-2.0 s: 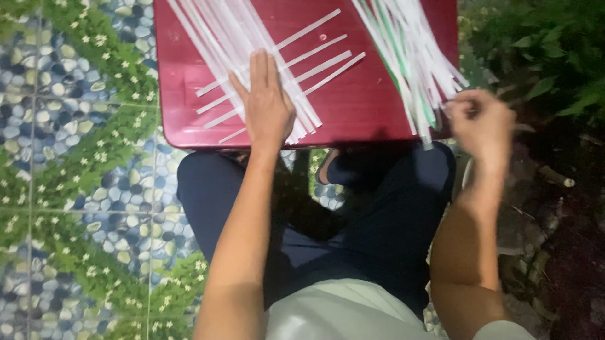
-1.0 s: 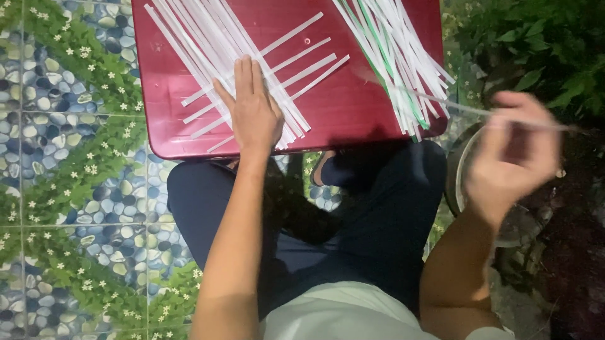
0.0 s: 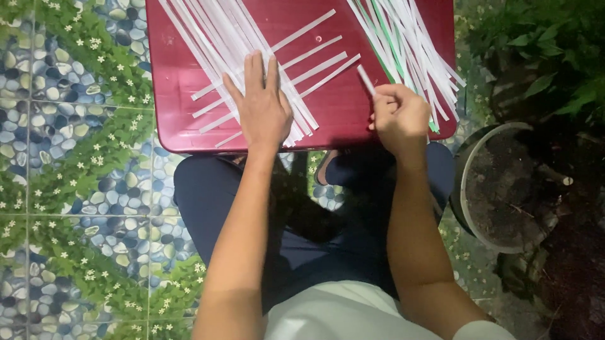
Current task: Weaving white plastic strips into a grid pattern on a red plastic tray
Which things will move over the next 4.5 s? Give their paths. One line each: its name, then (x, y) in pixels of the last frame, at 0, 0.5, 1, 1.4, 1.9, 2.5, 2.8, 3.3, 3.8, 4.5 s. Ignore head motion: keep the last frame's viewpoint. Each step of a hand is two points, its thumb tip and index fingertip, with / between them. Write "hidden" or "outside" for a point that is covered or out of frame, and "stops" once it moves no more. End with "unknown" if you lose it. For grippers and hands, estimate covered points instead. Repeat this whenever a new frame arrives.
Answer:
white plastic strip: (395, 130) (385, 136) (377, 144) (367, 136) (348, 130) (337, 118) (336, 117) (325, 105) (330, 107) (317, 96)
right hand: (382, 98)/(371, 99) (358, 100)/(352, 100) (353, 114)/(345, 111) (342, 103)/(332, 105) (325, 95)/(320, 91) (318, 86)/(312, 82) (313, 91)/(323, 72) (316, 93)/(313, 90) (322, 98)/(319, 95) (320, 103)/(316, 86)

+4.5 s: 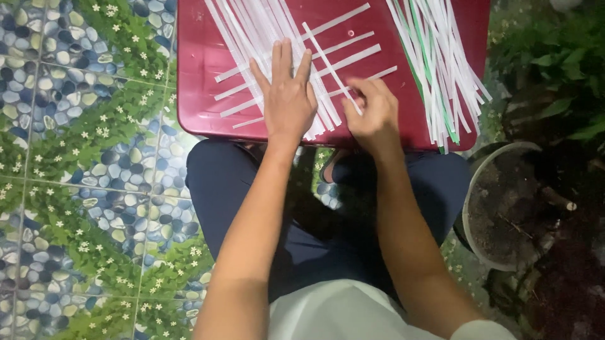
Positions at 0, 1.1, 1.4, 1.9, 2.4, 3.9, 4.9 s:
white plastic strip: (345, 92) (319, 63) (315, 59) (316, 59) (315, 59) stops
right hand: (347, 100)/(344, 81) (343, 103)/(339, 96) (340, 91)/(333, 83) (333, 97)/(333, 82) (334, 96)/(330, 85) (337, 102)/(333, 91) (334, 99)/(330, 86)

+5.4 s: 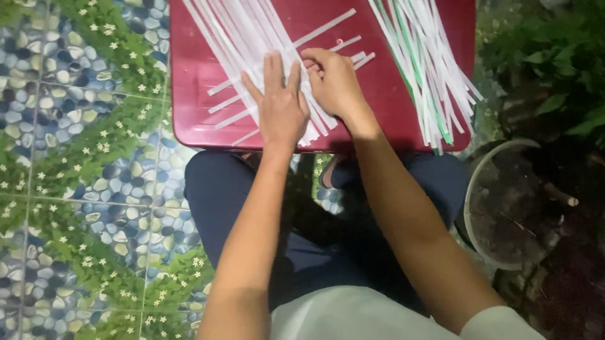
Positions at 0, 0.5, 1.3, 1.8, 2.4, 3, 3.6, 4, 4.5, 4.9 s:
white plastic strip: (302, 66) (288, 63) (289, 51) (296, 59) stops
white plastic strip: hidden hidden hidden hidden (440, 62) (423, 116) (429, 114) (429, 112) (397, 131) (390, 133)
left hand: (298, 90)/(297, 61) (289, 89)/(273, 56) (303, 74)/(287, 44) (302, 79)/(301, 48) (302, 81)/(299, 50) (302, 80)/(297, 46) stops
right hand: (313, 67)/(302, 54) (305, 64)/(292, 47) (302, 75)/(297, 61) (366, 71)/(369, 49) (436, 78)/(437, 80) (411, 104)/(403, 104) (406, 98)/(406, 105) (419, 103)/(416, 104) (399, 128)/(390, 121) (388, 130)/(384, 123)

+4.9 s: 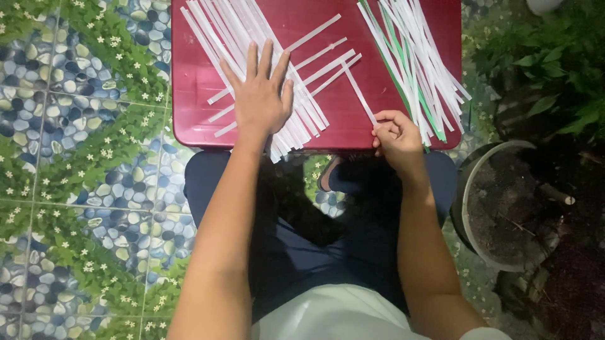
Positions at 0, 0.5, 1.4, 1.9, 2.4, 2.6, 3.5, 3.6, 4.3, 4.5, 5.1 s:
white plastic strip: (380, 129) (396, 127) (388, 131) (392, 139) (397, 130) (397, 132) (374, 121) (373, 121) (381, 136) (367, 129) (376, 126)
right hand: (378, 127)/(374, 120) (401, 129)/(394, 125) (378, 121)/(371, 122) (391, 134)/(384, 135) (386, 121)/(377, 125) (387, 123)/(378, 126) (368, 113)/(363, 116) (365, 114)/(360, 116) (382, 136)/(373, 132) (367, 128)/(360, 121) (378, 129)/(373, 120)

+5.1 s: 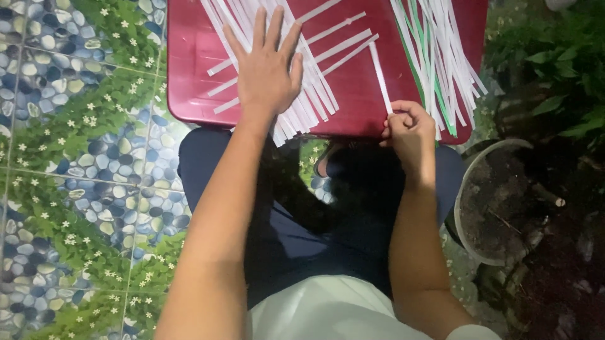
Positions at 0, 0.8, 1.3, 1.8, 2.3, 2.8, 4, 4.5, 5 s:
white plastic strip: (390, 114) (372, 96) (369, 95) (365, 94) (354, 87) (353, 85) (352, 82) (354, 77) (349, 74)
left hand: (304, 53)/(300, 18) (304, 52)/(301, 18) (305, 52)/(300, 17) (303, 52)/(300, 17) (302, 51)/(286, 10) (301, 50)/(286, 14) (303, 52)/(299, 13) stops
right hand: (393, 118)/(388, 107) (375, 95)/(367, 88) (368, 91)/(359, 86) (364, 91)/(357, 84) (358, 86)/(347, 78) (356, 83)/(345, 75) (359, 77)/(353, 79) (360, 75)/(354, 77) (345, 44)/(345, 45)

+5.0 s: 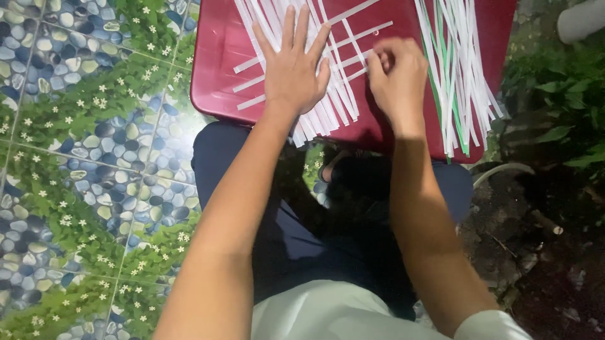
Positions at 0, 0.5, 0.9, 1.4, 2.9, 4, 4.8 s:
white plastic strip: (374, 83) (387, 90) (366, 75) (346, 50) (345, 44) (341, 41) (334, 42)
left hand: (331, 57)/(330, 19) (332, 57)/(331, 19) (331, 57)/(331, 18) (330, 57)/(327, 20) (321, 56)/(314, 20) (315, 56)/(303, 19) (314, 56)/(302, 20)
right hand: (374, 54)/(374, 54) (352, 30)/(347, 38) (351, 17)/(338, 27) outside outside (339, 26)/(327, 14) (340, 32)/(331, 22)

